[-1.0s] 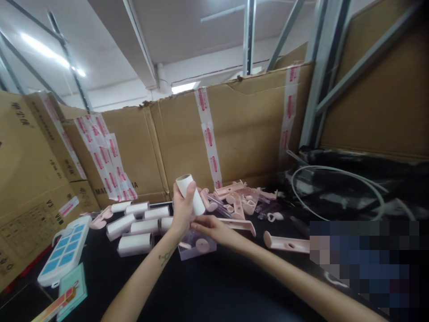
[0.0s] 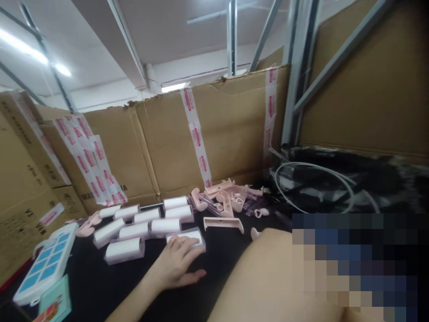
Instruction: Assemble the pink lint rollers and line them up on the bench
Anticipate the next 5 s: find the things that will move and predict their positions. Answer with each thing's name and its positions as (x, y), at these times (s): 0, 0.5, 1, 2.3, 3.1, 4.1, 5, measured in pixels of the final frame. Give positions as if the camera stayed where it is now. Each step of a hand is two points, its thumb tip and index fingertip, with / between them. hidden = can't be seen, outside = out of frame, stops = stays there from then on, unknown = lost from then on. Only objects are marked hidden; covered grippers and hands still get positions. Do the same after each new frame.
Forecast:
white lint roll: (189, 238) (190, 240) (188, 242) hidden (200, 238) (200, 245) (188, 255)
translucent purple roller cover: (194, 246) (193, 240) (192, 246) (197, 222) (184, 210) (167, 259) (152, 266)
left hand: (194, 264)/(204, 248) (197, 272)/(205, 252) (193, 274)/(198, 249) (189, 225)/(198, 217) (175, 222)/(186, 213) (176, 262)/(170, 228) (192, 265)/(190, 237)

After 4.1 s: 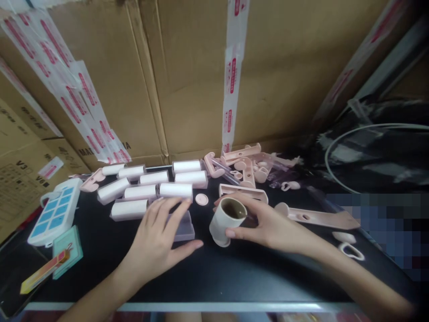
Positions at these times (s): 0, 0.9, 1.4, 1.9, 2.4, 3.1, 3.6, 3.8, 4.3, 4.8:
white lint roll: (227, 221) (209, 230) (213, 233) (209, 240) (238, 256) (208, 219) (210, 221) (212, 223) (213, 229) (221, 238)
translucent purple roller cover: (181, 228) (167, 234) stops
round pink end cap: (202, 199) (202, 199) (227, 214) (210, 231) (243, 260) (231, 244) (231, 245) (232, 246) (230, 253) (236, 268)
pink roller frame: (243, 192) (243, 192) (243, 192) (243, 192) (237, 191) (233, 192) (241, 222) (240, 222) (246, 234) (244, 243)
left hand: (194, 237)/(189, 199) (214, 242)/(213, 211) (215, 244)/(199, 201) (212, 243)/(215, 211) (225, 262)/(250, 255) (230, 247)/(193, 191) (238, 246)/(194, 197) (241, 247)/(197, 200) (234, 247)/(197, 200) (243, 272)/(205, 204)
right hand: (225, 231)/(218, 209) (218, 207)/(207, 200) (217, 196)/(207, 200) (211, 204)/(205, 202) (243, 190)/(240, 186) (236, 183)/(235, 187) (240, 194)/(233, 188) (238, 193)/(233, 187) (234, 189)/(221, 189) (228, 195)/(220, 201)

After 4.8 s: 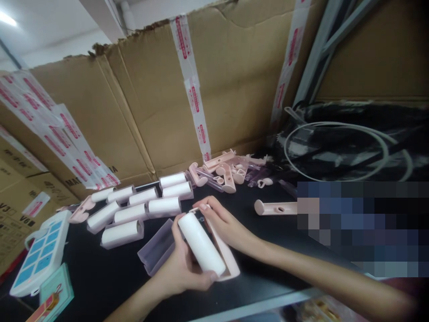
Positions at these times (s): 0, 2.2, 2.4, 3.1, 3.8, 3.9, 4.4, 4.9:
white lint roll: (201, 245) hidden (201, 274) (167, 280) (198, 261) (199, 260) (197, 261) (191, 258)
translucent purple roller cover: (157, 247) (157, 247) (157, 247) (157, 247) (201, 268) (203, 268) (198, 266) (192, 264)
round pink end cap: (219, 272) hidden (208, 270) (164, 265) hidden hidden hidden hidden
pink roller frame: (223, 245) hidden (219, 263) (180, 257) (192, 244) (194, 243) (196, 247) (191, 245)
translucent purple handle tube: hidden hidden hidden hidden hidden hidden (206, 183) (200, 199)

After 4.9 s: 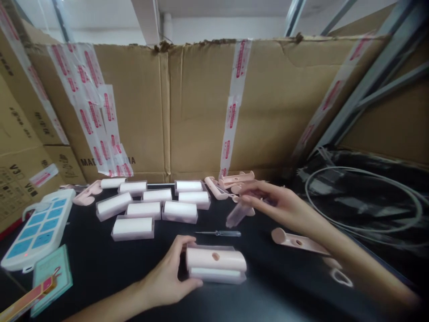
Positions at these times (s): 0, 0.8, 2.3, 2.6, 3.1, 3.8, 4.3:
white lint roll: (214, 273) (213, 272) (225, 289) (223, 293) (227, 292) (227, 291) hidden
translucent purple roller cover: (216, 279) (214, 278) (220, 291) (219, 296) (223, 296) (224, 296) hidden
pink roller frame: (216, 259) (212, 259) (233, 268) (231, 278) (234, 278) (232, 276) hidden
translucent purple handle tube: (238, 213) (222, 242) (226, 249) (224, 246) (224, 254) (221, 256) hidden
pink heart-loop handle cap: hidden hidden hidden hidden (251, 194) (228, 226) (228, 232)
left hand: (196, 283)/(195, 240) (197, 285)/(194, 241) (246, 282)/(223, 211) (255, 247)/(250, 251) (220, 228)/(234, 261) (218, 226)/(229, 252) unknown
right hand: (242, 198)/(237, 196) (213, 240)/(214, 237) (279, 195)/(269, 194) (265, 190)/(253, 190) (255, 191)/(244, 193) (222, 234)/(208, 245) (222, 240)/(198, 233)

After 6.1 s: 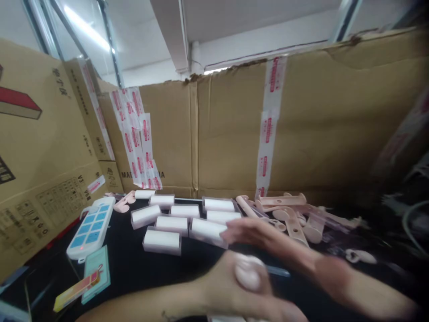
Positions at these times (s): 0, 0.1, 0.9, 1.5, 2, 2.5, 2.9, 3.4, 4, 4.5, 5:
white lint roll: hidden (234, 315) (196, 197) (188, 202) stops
translucent purple roller cover: hidden outside (197, 199) (189, 205) stops
pink roller frame: hidden (242, 296) (195, 189) (189, 197) stops
pink heart-loop handle cap: (247, 272) (217, 236) (188, 168) stops
white lint roll: (219, 206) (219, 206) (222, 205) (217, 206) (235, 196) (273, 225) (295, 229) (296, 235) (284, 257) (294, 261) (286, 254)
translucent purple roller cover: (219, 210) (219, 210) (220, 210) (216, 211) (229, 201) (254, 209) (263, 199) (203, 240) (193, 268) (185, 266) (185, 266)
round pink end cap: hidden hidden hidden hidden hidden hidden (282, 217) (285, 234) (268, 264) (268, 283) (269, 306)
round pink end cap: hidden hidden hidden hidden hidden hidden hidden hidden hidden (252, 267) (240, 250)
left hand: (280, 287)/(258, 296) (262, 251)/(242, 267) (198, 168)/(197, 167) (196, 190)/(191, 187) (224, 199)/(206, 186) (273, 217)/(250, 197) (279, 197)/(253, 177) (217, 256)/(196, 217) (253, 276)/(228, 237) (252, 252)/(254, 248) (244, 243)/(244, 240)
right hand: (289, 236)/(228, 220) (290, 203)/(232, 198) (222, 202)/(222, 199) (218, 202)/(216, 199) (238, 190)/(235, 188) (285, 208)/(255, 212) (295, 209)/(278, 216) (280, 223)/(268, 223) (263, 249)/(257, 244) (272, 259)/(255, 241) (284, 275)/(265, 242)

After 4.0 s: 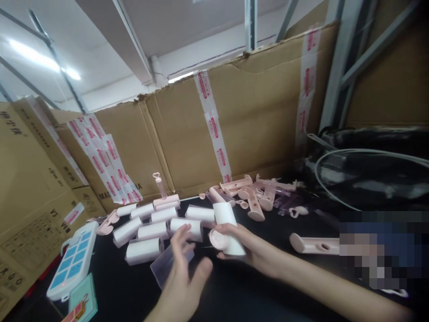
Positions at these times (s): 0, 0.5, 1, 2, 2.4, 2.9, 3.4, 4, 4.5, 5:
white lint roll: (229, 229) (231, 229) (227, 226) (192, 224) (200, 233) (208, 247) (209, 265) (180, 255) (175, 244) (187, 233)
round pink end cap: (219, 239) (219, 254) (220, 272) (223, 275) (220, 237) (218, 260) (212, 302) (180, 284) (179, 268) (197, 258)
round pink end cap: hidden (210, 246) (199, 234) (173, 215) (183, 227) hidden hidden hidden hidden hidden
pink roller frame: (236, 185) (236, 185) (236, 185) (236, 185) (236, 185) (236, 185) (236, 185) (229, 187) (221, 183) (203, 228)
left hand: (202, 251)/(187, 226) (209, 234)/(210, 229) (200, 227)/(203, 225) (174, 211)/(172, 201) (182, 219)/(185, 212) (196, 233)/(201, 227) (187, 231)/(203, 223) (178, 224)/(189, 230) (168, 217)/(179, 222) (171, 210)/(177, 205)
right hand: (213, 227)/(213, 226) (215, 233)/(210, 223) (227, 243)/(217, 222) (230, 286)/(213, 266) (228, 247)/(216, 228) (225, 273)/(211, 244) outside/(210, 318) (223, 190)/(222, 188) (215, 177)/(211, 176) (194, 203)/(186, 202)

